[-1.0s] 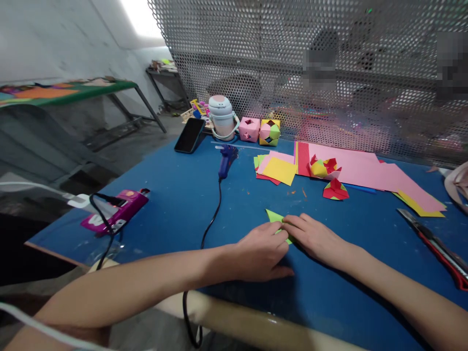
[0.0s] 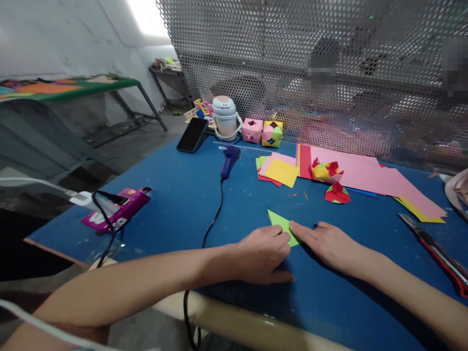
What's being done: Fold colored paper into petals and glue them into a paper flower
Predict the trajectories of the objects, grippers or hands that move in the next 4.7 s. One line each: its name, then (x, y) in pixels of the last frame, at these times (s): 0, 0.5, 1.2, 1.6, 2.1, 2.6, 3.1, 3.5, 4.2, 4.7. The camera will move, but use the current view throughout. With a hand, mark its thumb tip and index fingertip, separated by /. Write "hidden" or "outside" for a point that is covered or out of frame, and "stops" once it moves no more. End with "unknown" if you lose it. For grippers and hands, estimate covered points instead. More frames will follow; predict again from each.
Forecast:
green folded paper square: (282, 225) (295, 232) (285, 229) (291, 233) (294, 233) (279, 269) (277, 263) (280, 263) (279, 261) (283, 266)
left hand: (293, 280)/(280, 255) (294, 276)/(284, 251) (280, 244)/(265, 225) (276, 228)/(268, 220) (277, 235)/(286, 228) (267, 270)/(264, 260) (269, 263)/(264, 258) (272, 254)/(271, 255) (267, 253)/(272, 257) (273, 255)/(275, 257)
right hand: (312, 239)/(290, 227) (333, 240)/(319, 233) (319, 243)/(301, 237) (350, 254)/(338, 243) (362, 224)/(356, 221) (259, 229)/(247, 212) (258, 213)/(265, 188) (351, 247)/(353, 220) (272, 226)/(274, 197) (349, 226)/(357, 208)

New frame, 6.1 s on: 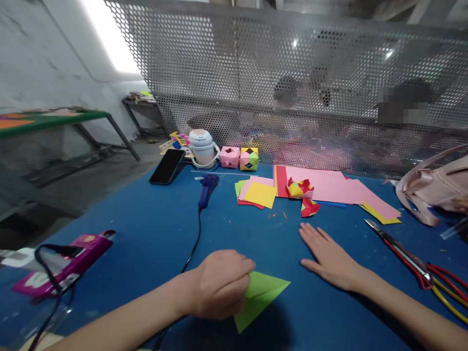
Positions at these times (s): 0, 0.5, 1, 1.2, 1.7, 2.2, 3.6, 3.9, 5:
green folded paper square: (260, 295) (263, 298) (264, 297) (263, 300) (265, 300) (262, 294) (253, 237) (257, 238) (254, 245)
small red and yellow origami petal piece: (310, 208) (297, 215) (274, 194) stops
left hand: (249, 293)/(252, 289) (252, 290)/(255, 290) (252, 289)/(256, 291) (250, 288)/(254, 292) (251, 289)/(258, 292) (251, 285)/(252, 286) (240, 232)/(243, 227) (244, 230)/(244, 224) (233, 233)/(241, 232)
right hand: (302, 262)/(298, 231) (301, 208)/(303, 210) (270, 256)/(267, 227) (313, 227)/(315, 209) (292, 223)/(295, 206) (291, 240)/(292, 215) (260, 230)/(261, 208) (267, 232)/(265, 204) (267, 236)/(256, 227)

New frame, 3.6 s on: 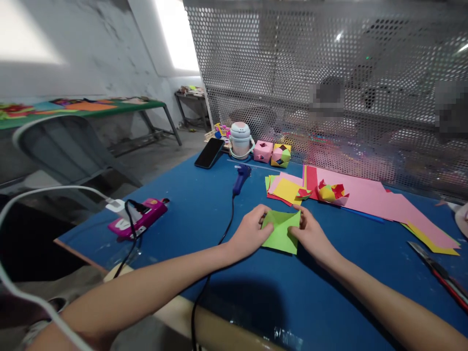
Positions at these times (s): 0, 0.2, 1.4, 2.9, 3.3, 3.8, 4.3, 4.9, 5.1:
green folded paper square: (281, 231) (284, 234) (279, 239) (278, 241) (278, 242) (278, 242) (280, 243) (284, 243) (284, 243)
left hand: (270, 224)/(273, 220) (274, 223)/(273, 217) (260, 223)/(268, 224) (260, 224)/(264, 229) (260, 224)/(264, 229) (257, 223)/(262, 229) (274, 236)/(272, 240) (270, 240)/(265, 241) (264, 233)/(264, 232)
right hand: (289, 227)/(290, 206) (294, 230)/(295, 202) (292, 234)/(283, 223) (291, 247)/(288, 249) (292, 250)/(287, 249) (294, 254)/(285, 248) (294, 254)/(286, 250) (314, 248)/(308, 251) (314, 244)/(309, 248)

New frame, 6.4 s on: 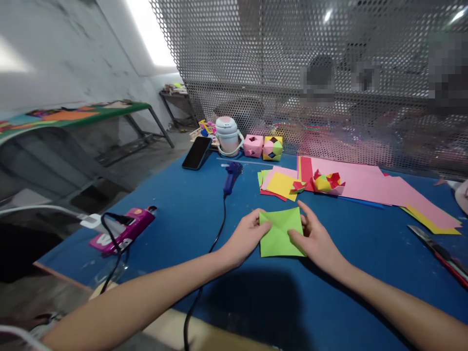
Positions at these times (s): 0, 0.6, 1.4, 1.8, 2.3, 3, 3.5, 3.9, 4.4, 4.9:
green folded paper square: (281, 233) (283, 235) (284, 239) (286, 242) (284, 251) (283, 249) (287, 241) (278, 244) (280, 248) (281, 250)
left hand: (274, 223)/(271, 223) (274, 227)/(272, 220) (277, 232)/(278, 228) (279, 232)/(281, 231) (280, 236)/(287, 235) (281, 232)/(286, 231) (271, 212)/(273, 218) (278, 236)/(280, 236) (278, 238)/(280, 239) (277, 235)/(285, 235)
right hand: (292, 230)/(295, 200) (292, 224)/(292, 221) (291, 223)/(292, 220) (290, 228)/(293, 231) (287, 235)/(290, 241) (293, 230)/(289, 237) (295, 222)/(293, 228) (286, 234)/(285, 236) stops

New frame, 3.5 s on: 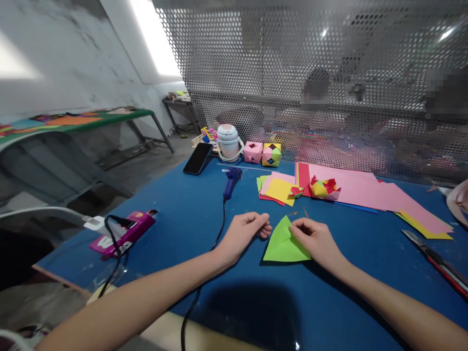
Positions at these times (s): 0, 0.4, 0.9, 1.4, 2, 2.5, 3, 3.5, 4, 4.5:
green folded paper square: (284, 244) (275, 247) (277, 251) (279, 252) (278, 250) (275, 252) (276, 251) (277, 247) stops
left hand: (269, 215)/(271, 221) (275, 239)/(277, 239) (275, 240)/(277, 242) (274, 238)/(282, 238) (269, 240)/(282, 238) (278, 240)/(280, 238) (278, 241)/(281, 237) (281, 234)/(278, 233) (280, 236)/(282, 235) (276, 236)/(281, 235)
right hand: (292, 225)/(290, 231) (284, 236)/(282, 238) (286, 237)/(284, 240) (289, 237)/(280, 239) (290, 243)/(278, 243) (287, 247)/(276, 241) (286, 242)/(276, 237) (289, 239)/(282, 230) (288, 235)/(284, 235) (289, 232)/(283, 233)

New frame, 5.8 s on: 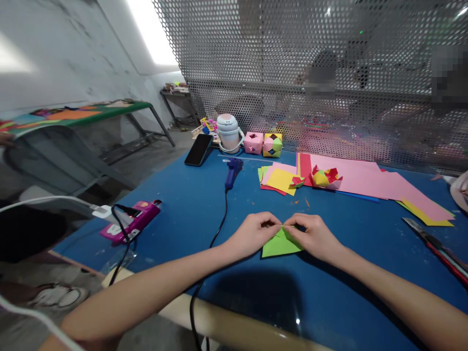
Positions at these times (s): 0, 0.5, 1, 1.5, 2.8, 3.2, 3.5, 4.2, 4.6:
green folded paper square: (280, 244) (283, 236) (280, 244) (279, 246) (279, 238) (277, 238) (276, 233) (279, 238) (280, 238)
left hand: (281, 227)/(283, 231) (276, 224)/(278, 231) (280, 231)/(283, 230) (274, 235)/(276, 235) (275, 228)/(270, 225) (275, 228)/(271, 225) (274, 230)/(279, 224) (274, 229)/(272, 230) (276, 229)/(278, 229)

